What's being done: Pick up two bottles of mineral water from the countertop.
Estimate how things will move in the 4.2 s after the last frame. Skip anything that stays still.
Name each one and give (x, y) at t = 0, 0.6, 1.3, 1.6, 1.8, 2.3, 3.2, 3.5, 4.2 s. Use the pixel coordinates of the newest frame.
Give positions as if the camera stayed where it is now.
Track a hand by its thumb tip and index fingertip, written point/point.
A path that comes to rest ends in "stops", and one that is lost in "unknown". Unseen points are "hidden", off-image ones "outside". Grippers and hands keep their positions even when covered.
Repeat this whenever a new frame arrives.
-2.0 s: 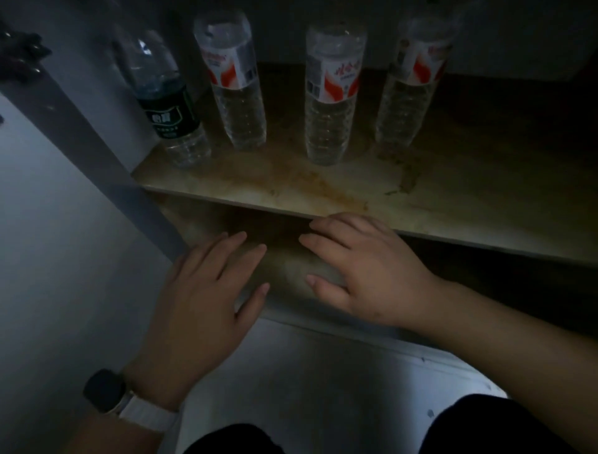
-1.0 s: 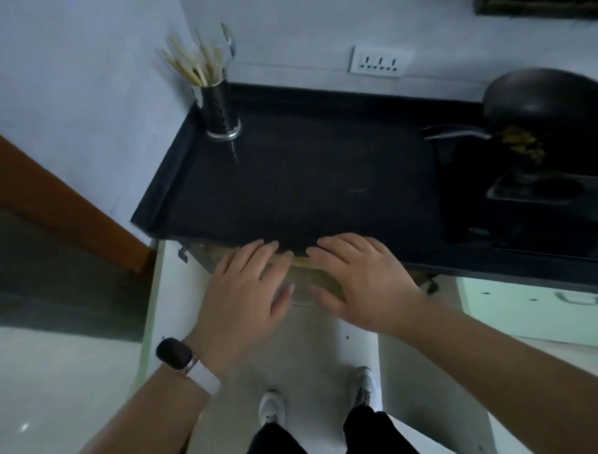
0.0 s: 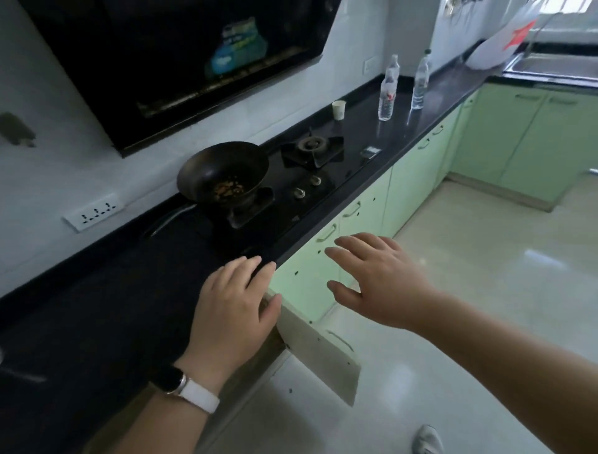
left hand: (276, 296)/(267, 267) (490, 191)/(475, 174) (481, 129)/(477, 119) (452, 100)/(451, 91) (449, 93)/(448, 86) (464, 76)/(459, 72) (424, 81)/(416, 78) (403, 96)/(390, 90) (397, 92)/(382, 92)
right hand: (332, 283)/(332, 256) (546, 186)/(537, 170) (534, 122)/(538, 115) (493, 95)/(499, 89) (487, 89)/(493, 84) (496, 73)/(494, 70) (465, 62)/(459, 63) (445, 68)/(443, 65) (426, 82)/(419, 74)

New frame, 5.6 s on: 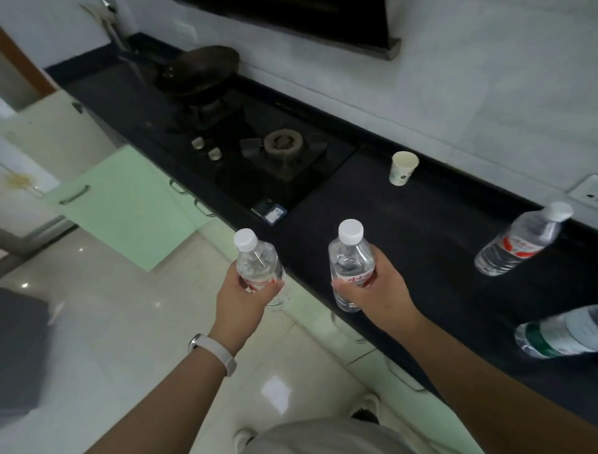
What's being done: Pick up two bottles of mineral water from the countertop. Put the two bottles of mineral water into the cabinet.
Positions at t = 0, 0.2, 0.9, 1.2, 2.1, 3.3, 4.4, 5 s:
white-capped water bottle with red label: (261, 270) (185, 289) outside outside outside outside outside outside
white-capped water bottle with red label: (351, 267) (273, 281) (53, 289) (39, 258) outside outside (2, 98) (1, 112)
left hand: (280, 282)/(256, 257) (202, 301)/(182, 278) outside outside outside outside outside outside/(1, 103)
right hand: (335, 286)/(348, 251) (254, 302)/(265, 268) (24, 318)/(37, 280) (13, 280)/(27, 250) outside outside outside/(3, 93) outside/(3, 107)

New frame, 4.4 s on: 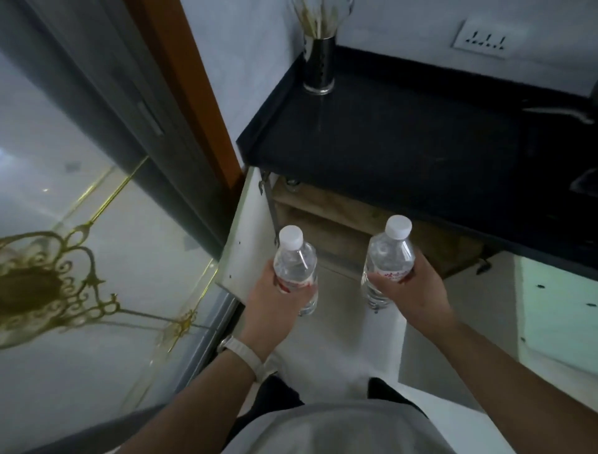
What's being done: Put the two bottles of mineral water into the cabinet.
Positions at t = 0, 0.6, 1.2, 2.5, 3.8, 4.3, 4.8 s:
white-capped water bottle with red label: (295, 271) (318, 261) (350, 244) (324, 227) (328, 190) stops
white-capped water bottle with red label: (388, 263) (401, 290) (425, 269) (354, 235) (362, 201) stops
left hand: (316, 286)/(297, 263) (325, 285)/(321, 259) (360, 265)/(350, 238) (331, 237)/(325, 224) (336, 194)/(328, 182) (333, 230)/(332, 219) (338, 248)/(341, 238)
right hand: (369, 277)/(390, 252) (380, 297)/(406, 284) (401, 276)/(425, 262) (345, 241)/(356, 231) (353, 199)/(368, 188) (358, 229)/(365, 219) (358, 251)/(366, 243)

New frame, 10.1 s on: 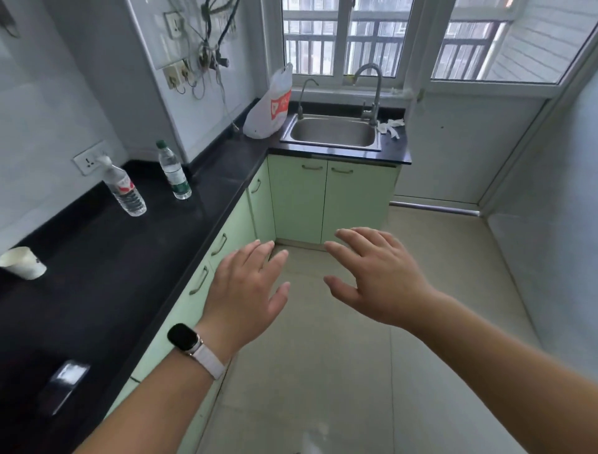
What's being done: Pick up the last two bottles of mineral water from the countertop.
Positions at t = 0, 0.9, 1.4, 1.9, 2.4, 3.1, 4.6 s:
white-capped water bottle with red label: (123, 187) (123, 187) (123, 187) (123, 187) (123, 187) (122, 189) (286, 309)
green-capped water bottle with green label: (174, 171) (174, 171) (174, 171) (174, 171) (174, 171) (170, 171) (244, 246)
left hand: (282, 283)/(276, 255) (256, 180)/(245, 169) (224, 171)/(210, 166) (176, 176)/(166, 173) (134, 181)/(117, 178) (131, 175)/(105, 180) (287, 280)/(281, 307)
right hand: (330, 278)/(334, 249) (283, 163)/(278, 155) (251, 152)/(244, 148) (203, 157)/(202, 156) (180, 162)/(178, 153) (173, 168)/(163, 162) (264, 241)/(241, 239)

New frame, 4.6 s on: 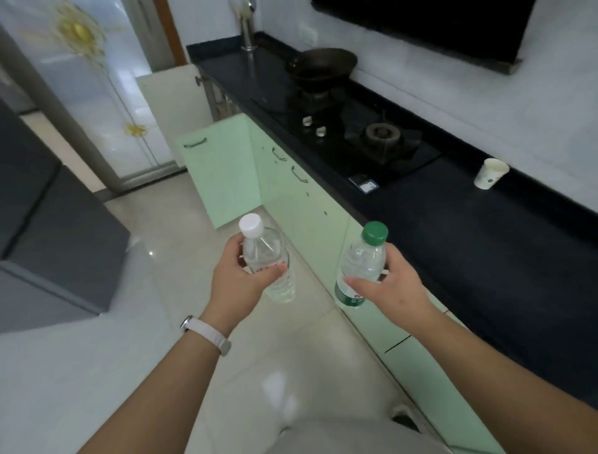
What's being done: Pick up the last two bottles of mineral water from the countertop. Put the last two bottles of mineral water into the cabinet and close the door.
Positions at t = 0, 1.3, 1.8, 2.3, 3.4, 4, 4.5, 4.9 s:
white-capped water bottle with red label: (267, 259) (154, 173) (119, 161) (65, 131) (99, 69) (123, 60) (135, 57) (156, 59)
green-capped water bottle with green label: (361, 265) (226, 144) (185, 134) (121, 105) (132, 63) (152, 58) (152, 54) (167, 61)
left hand: (283, 267)/(258, 236) (169, 169)/(140, 153) (130, 155)/(106, 143) (70, 124)/(50, 114) (103, 60)/(89, 53) (121, 55)/(118, 47) (130, 51)/(134, 45) (149, 55)/(156, 47)
right hand: (347, 280)/(360, 253) (215, 148)/(221, 134) (175, 136)/(180, 125) (107, 107)/(118, 95) (122, 62)/(128, 55) (139, 55)/(150, 50) (139, 49)/(152, 45) (157, 55)/(168, 52)

